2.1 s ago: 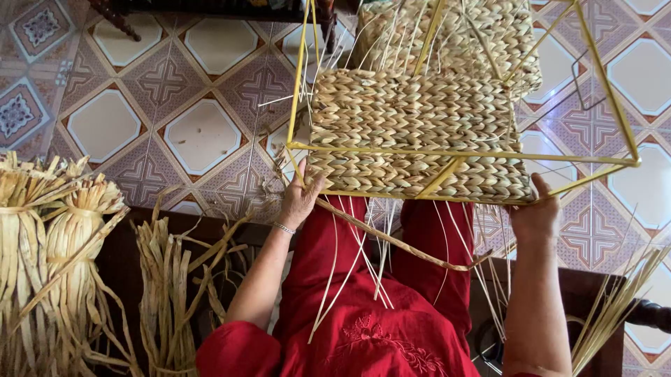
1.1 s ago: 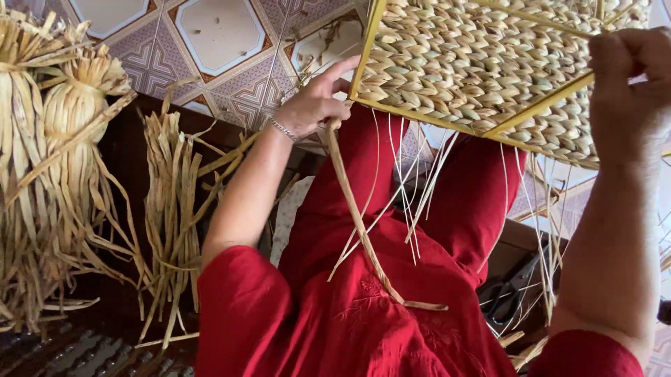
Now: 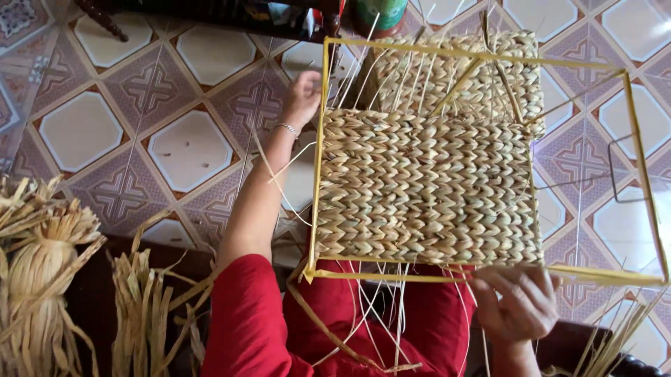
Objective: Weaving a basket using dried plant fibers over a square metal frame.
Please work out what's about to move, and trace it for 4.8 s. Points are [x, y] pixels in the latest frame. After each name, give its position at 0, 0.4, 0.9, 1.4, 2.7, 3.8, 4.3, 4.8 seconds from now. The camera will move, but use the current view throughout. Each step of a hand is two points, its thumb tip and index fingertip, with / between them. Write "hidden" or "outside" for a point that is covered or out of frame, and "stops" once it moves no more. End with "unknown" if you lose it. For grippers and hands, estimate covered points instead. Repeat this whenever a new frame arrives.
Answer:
yellow metal basket frame with woven base: [430, 188] [429, 179] [428, 188] [431, 189] [438, 179] [476, 229] [460, 216] [438, 176]
left hand: [328, 83]/[319, 83] [343, 102]/[340, 100] [343, 125]/[334, 120] [347, 113]/[341, 108] [346, 68]/[344, 72] [351, 234]/[342, 209] [323, 217]/[323, 188] [348, 306]/[351, 287]
right hand: [479, 265]/[483, 272] [480, 257]/[486, 259] [484, 258]/[491, 255] [484, 268]/[490, 266] [470, 272]/[486, 275] [575, 285]/[591, 285] [547, 284]/[556, 271] [563, 264]/[546, 260]

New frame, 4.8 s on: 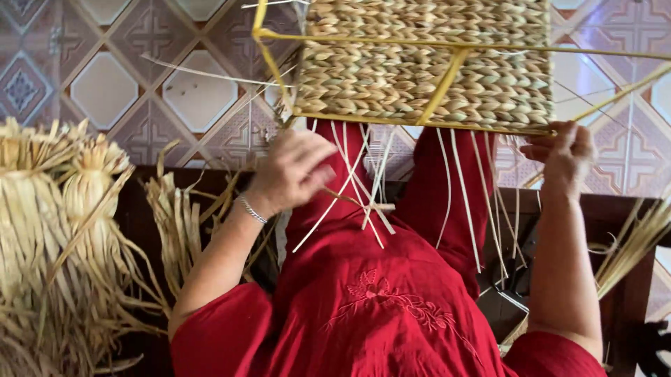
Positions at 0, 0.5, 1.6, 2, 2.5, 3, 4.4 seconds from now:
yellow metal basket frame with woven base: [428, 58] [429, 54] [430, 55] [434, 49] [424, 49] [419, 66] [425, 97]
left hand: [329, 170]/[328, 149] [233, 198]/[228, 183] [302, 95]/[308, 93] [301, 81]/[303, 81] [286, 97]/[289, 96] [283, 122]/[286, 120] [298, 114]/[306, 129]
right hand: [571, 122]/[554, 126] [552, 133]/[551, 133] [542, 130]/[543, 119] [567, 108]/[564, 98] [560, 112]/[555, 105] [552, 135]/[547, 128] [549, 142]/[535, 141]

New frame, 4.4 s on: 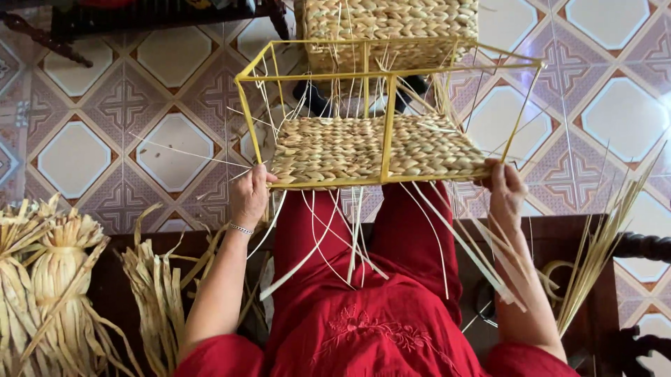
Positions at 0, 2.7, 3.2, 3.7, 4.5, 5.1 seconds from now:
yellow metal basket frame with woven base: [380, 136] hidden [291, 199] [288, 197] [332, 156] [353, 150]
finished woven basket: [388, 26] [408, 0] [531, 55] [523, 86] [536, 81] [536, 81]
right hand: [499, 164]/[487, 164] [478, 40]/[476, 43] [571, 132]/[564, 126] [523, 151]/[521, 150] [439, 176]/[445, 150] [473, 141]/[455, 142]

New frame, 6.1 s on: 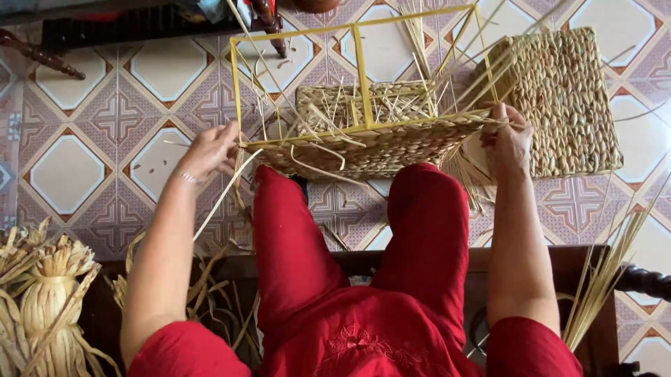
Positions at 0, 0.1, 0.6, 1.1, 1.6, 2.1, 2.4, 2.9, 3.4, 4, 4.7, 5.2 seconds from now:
yellow metal basket frame with woven base: [365, 126] [367, 123] [366, 118] [366, 113] [368, 110] [370, 104] [364, 97] [361, 88] [357, 98] [358, 92] [352, 98] [342, 105]
left hand: [237, 121]/[247, 144] [211, 128]/[206, 123] [375, 230]/[379, 201] [414, 124]/[418, 94] [450, 113]/[443, 71] [477, 84]/[477, 56] [492, 68]/[481, 59] [413, 96]/[401, 96] [395, 143]/[390, 141] [398, 124]/[397, 127] [423, 122]/[422, 120] [398, 111]/[389, 119]
right hand: [501, 105]/[487, 108] [505, 102]/[490, 106] [523, 102]/[506, 99] [516, 123]/[571, 101] [463, 93]/[459, 78] [428, 100]/[470, 42] [435, 99]/[464, 59] [431, 106]/[430, 95] [432, 131]/[435, 131] [430, 130]/[440, 131] [429, 121]/[438, 124] [480, 114]/[481, 92]

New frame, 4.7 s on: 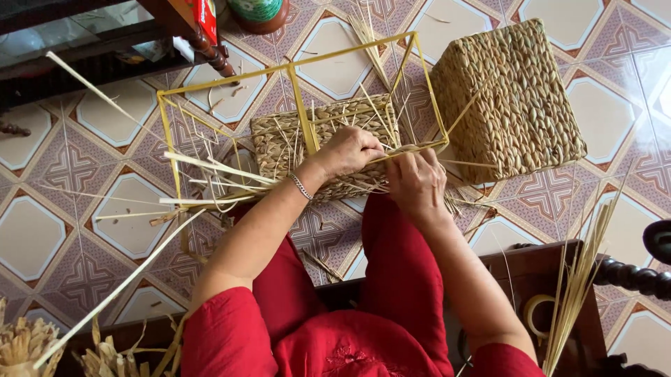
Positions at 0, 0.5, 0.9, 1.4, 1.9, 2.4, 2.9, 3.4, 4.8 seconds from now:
yellow metal basket frame with woven base: [306, 145] [299, 149] [301, 150] [311, 151] [307, 153] [307, 154] [310, 154] [305, 159] [322, 146]
left hand: [384, 156]/[384, 154] [360, 143]/[352, 152] [347, 100]/[350, 128] [351, 73]/[354, 47] [337, 141]/[335, 138] [354, 174]/[349, 145] [356, 166]/[356, 139] [366, 171]/[366, 162] [286, 211]/[280, 205]
right hand: [388, 161]/[397, 165] [439, 147]/[437, 124] [434, 151]/[439, 126] [437, 146]/[460, 121] [421, 125]/[420, 121] [404, 157]/[416, 143] [406, 150]/[413, 136] [392, 165]/[391, 154] [390, 143]/[393, 133]

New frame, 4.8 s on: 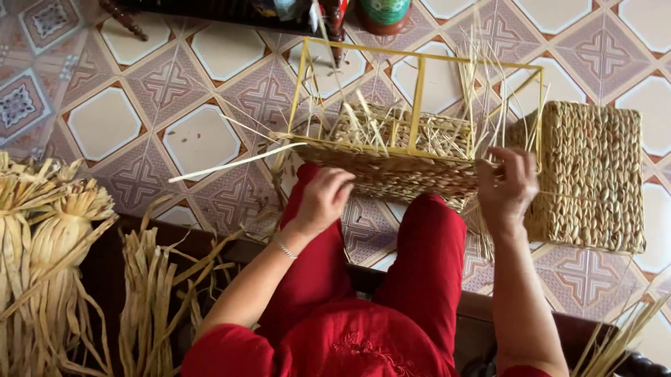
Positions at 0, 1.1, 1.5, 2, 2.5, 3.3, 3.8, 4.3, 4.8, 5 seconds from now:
yellow metal basket frame with woven base: [411, 141] [404, 149] [402, 166] [399, 175] [396, 184] [400, 190] [404, 200] [406, 201] [407, 204] [403, 200]
left hand: [355, 187]/[354, 179] [345, 157]/[343, 161] [336, 181]/[332, 184] [331, 186]/[337, 189] [338, 226]/[345, 207] [349, 230]/[350, 220] [348, 245]/[355, 240] [355, 241]/[359, 238] [359, 243]/[359, 238] [360, 238]/[359, 233]
right hand: [476, 159]/[485, 151] [393, 147]/[391, 148] [397, 162]/[394, 168] [390, 217]/[394, 214] [360, 207]/[364, 198] [369, 243]/[367, 234] [368, 253]/[368, 257] [362, 266]/[364, 270] [363, 286]/[363, 289] [365, 258]/[368, 262]

